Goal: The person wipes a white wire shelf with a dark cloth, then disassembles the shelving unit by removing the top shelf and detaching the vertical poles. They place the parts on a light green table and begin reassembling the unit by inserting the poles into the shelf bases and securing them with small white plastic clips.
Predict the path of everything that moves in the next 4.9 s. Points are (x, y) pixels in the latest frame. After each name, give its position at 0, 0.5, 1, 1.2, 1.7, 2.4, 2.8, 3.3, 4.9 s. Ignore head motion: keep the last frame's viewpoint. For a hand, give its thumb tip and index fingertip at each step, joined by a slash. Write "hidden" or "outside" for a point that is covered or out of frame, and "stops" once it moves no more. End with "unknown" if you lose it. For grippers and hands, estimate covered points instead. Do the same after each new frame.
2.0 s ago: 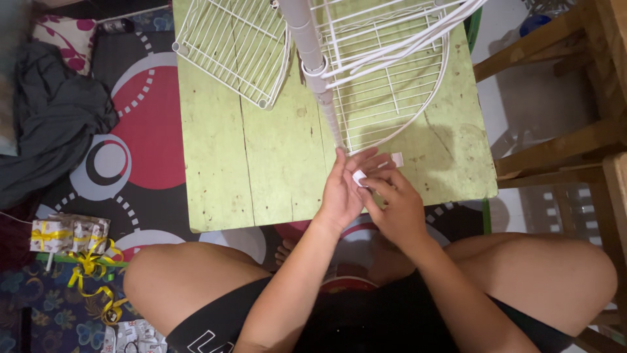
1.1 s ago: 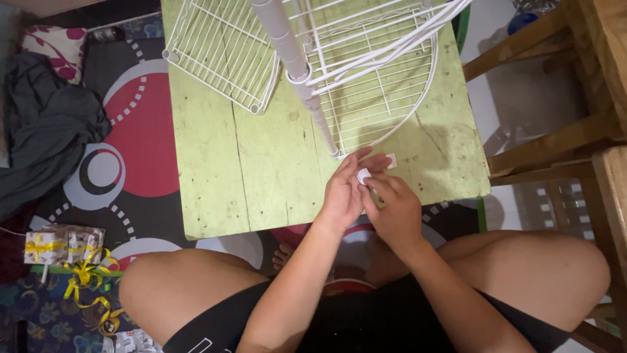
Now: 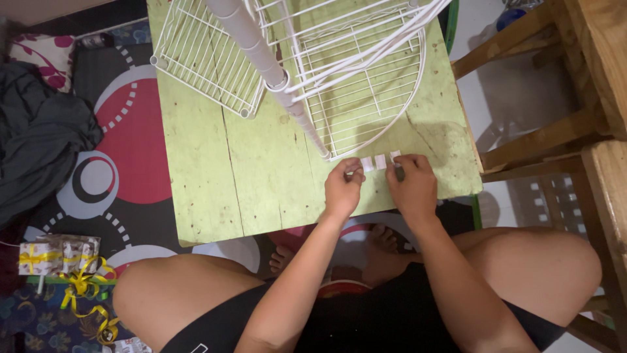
white wire corner shelf: (348, 34) (348, 34) (348, 34) outside outside outside outside hidden hidden
left hand: (359, 171)/(359, 161) (350, 176)/(351, 172) (241, 73)/(265, 71) (238, 6)/outside (261, 21)/outside outside outside unknown
right hand: (390, 167)/(396, 160) (398, 167)/(404, 158) (463, 70)/(425, 54) outside outside outside outside unknown

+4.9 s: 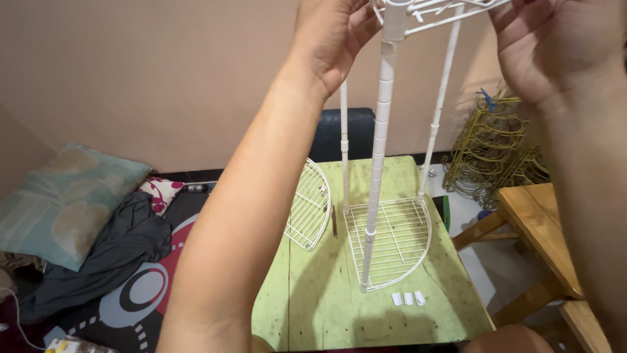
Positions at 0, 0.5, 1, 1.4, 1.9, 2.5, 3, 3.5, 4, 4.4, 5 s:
white wire corner shelf: (436, 10) (364, 23) (271, 40) (237, 101) (258, 159) (293, 188) (293, 197) (290, 199) (287, 205) stops

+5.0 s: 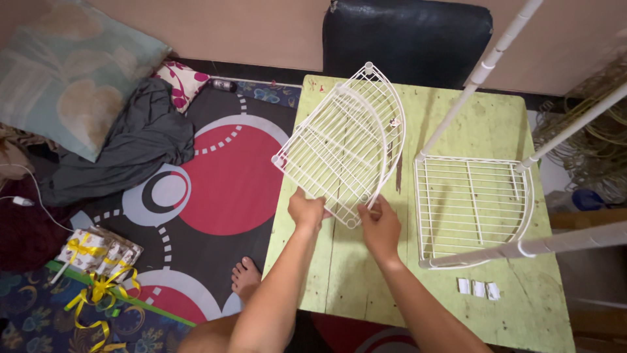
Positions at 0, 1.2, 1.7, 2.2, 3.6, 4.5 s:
white wire corner shelf: (343, 145) (360, 126) stops
left hand: (323, 199)/(311, 179) (347, 174)/(326, 164) (417, 197)/(418, 179) (555, 271)/(543, 223) (549, 242)/(541, 217) (507, 268)/(513, 229)
right hand: (361, 206)/(374, 194) (383, 205)/(408, 194) (421, 295)/(427, 279) (588, 250)/outside (588, 182)/(584, 222) (538, 256)/(543, 227)

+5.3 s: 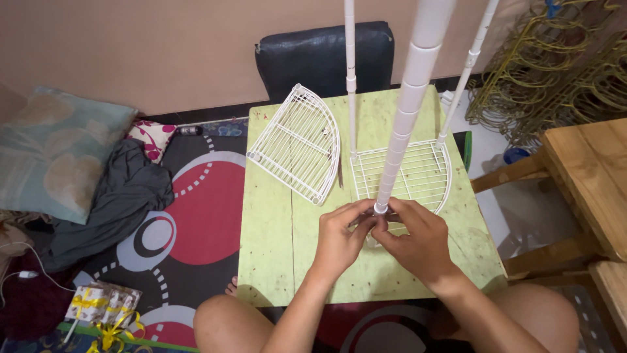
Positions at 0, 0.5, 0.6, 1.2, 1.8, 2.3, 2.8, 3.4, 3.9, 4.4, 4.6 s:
small white plastic clip: (380, 211) (410, 211) (416, 226) (402, 287) (418, 270) (411, 271) stops
left hand: (374, 220)/(378, 199) (365, 227)/(358, 199) (366, 240)/(361, 214) (400, 293)/(401, 280) (411, 273)/(410, 270) (396, 279)/(397, 275) (333, 163)/(327, 153) (352, 87)/(344, 81) (347, 84)/(348, 72) (344, 86)/(347, 62) (342, 86)/(343, 65)
right hand: (379, 220)/(384, 197) (411, 220)/(406, 199) (420, 234)/(409, 216) (407, 289)/(410, 281) (419, 272)/(422, 270) (420, 272)/(425, 268) (398, 169)/(398, 155) (354, 96)/(353, 76) (352, 91)/(352, 71) (353, 87)/(352, 74) (359, 88)/(353, 79)

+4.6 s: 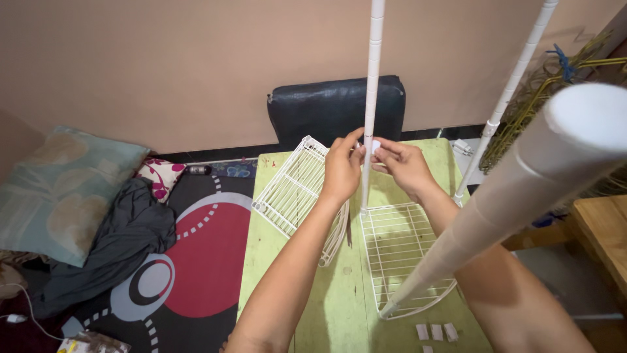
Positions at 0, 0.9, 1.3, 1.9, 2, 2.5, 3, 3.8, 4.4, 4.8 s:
small white plastic clip: (374, 147) (423, 330) outside (452, 351) stops
small white plastic clip: (490, 129) (490, 129) (490, 129) (490, 129) (490, 129) (490, 129) (490, 129) (493, 134) (500, 134) (508, 133)
left hand: (361, 149)/(362, 129) (393, 333)/(393, 320) outside outside/(426, 348) outside/(426, 348) (455, 341)/(452, 330) (488, 170)/(477, 158) (508, 134)/(497, 122) (505, 130)/(506, 119) (516, 133)/(511, 121)
right hand: (378, 150)/(372, 140) (427, 331)/(428, 326) outside (453, 352)/(458, 348) (452, 352)/(457, 348) (480, 342)/(484, 335) (514, 187)/(520, 175) (506, 138)/(502, 129) (519, 134)/(517, 121) (518, 136)/(524, 123)

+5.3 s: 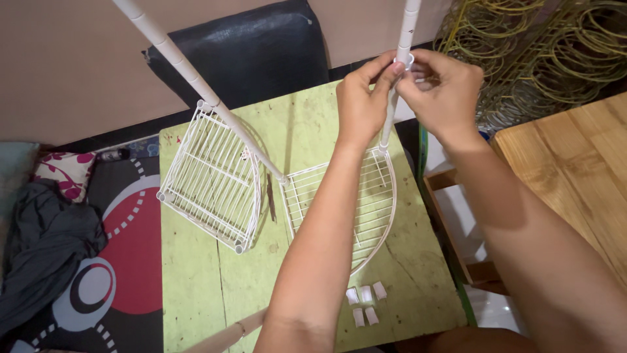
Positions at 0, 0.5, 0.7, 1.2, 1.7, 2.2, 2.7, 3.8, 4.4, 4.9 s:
small white plastic clip: (406, 62) (412, 61) (438, 44) (405, 25) (403, 32) (408, 168) (369, 311) (384, 308) (374, 333) (374, 333)
left hand: (399, 66)/(396, 54) (395, 65)/(397, 51) (400, 72)/(404, 51) (395, 72)/(405, 57) (359, 92)/(364, 75) (376, 193)/(379, 174) (366, 316)/(368, 299) (324, 333)/(327, 322) outside/(268, 325) outside/(191, 346)
right hand: (402, 69)/(406, 52) (409, 70)/(411, 57) (431, 52)/(431, 38) (411, 37)/(405, 24) (406, 46)/(411, 30) (408, 171)/(402, 158) (374, 320)/(380, 312) (389, 311)/(392, 303) (376, 323)/(381, 301) outside

